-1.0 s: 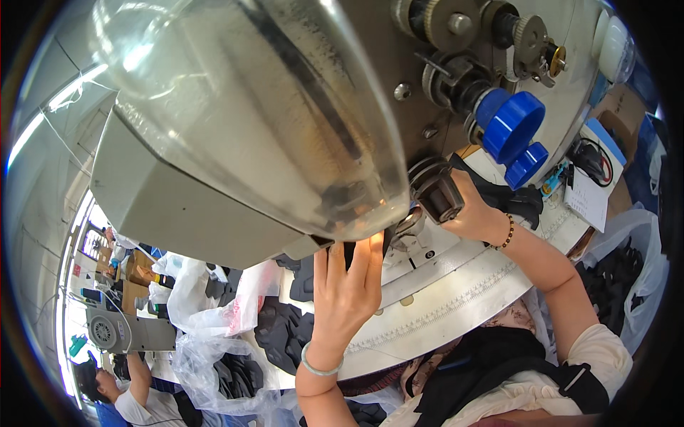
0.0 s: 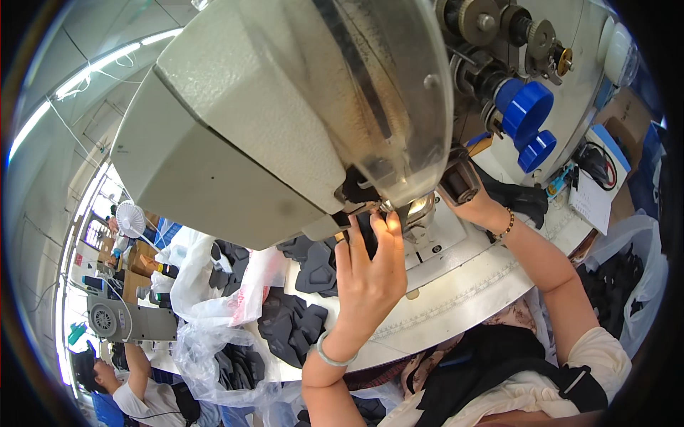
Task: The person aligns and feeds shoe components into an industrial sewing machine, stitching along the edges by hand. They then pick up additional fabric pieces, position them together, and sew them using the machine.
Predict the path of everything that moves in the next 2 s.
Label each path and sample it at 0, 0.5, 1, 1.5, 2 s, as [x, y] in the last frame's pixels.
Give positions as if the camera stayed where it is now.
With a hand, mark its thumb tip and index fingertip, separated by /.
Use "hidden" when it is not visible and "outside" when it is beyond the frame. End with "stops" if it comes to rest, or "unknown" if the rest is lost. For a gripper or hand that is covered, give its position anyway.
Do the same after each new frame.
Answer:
black fabric shoe piece: [367, 233] [381, 255] [388, 255] [391, 256] [402, 252]
left hand: [383, 242]/[385, 216] [355, 261]/[379, 228] [358, 266]/[388, 226] [364, 264]/[391, 227] [386, 263]/[392, 225]
right hand: [433, 183]/[419, 178] [419, 194]/[409, 186] [414, 194]/[409, 183] [419, 183]/[410, 180] [415, 181]/[406, 176]

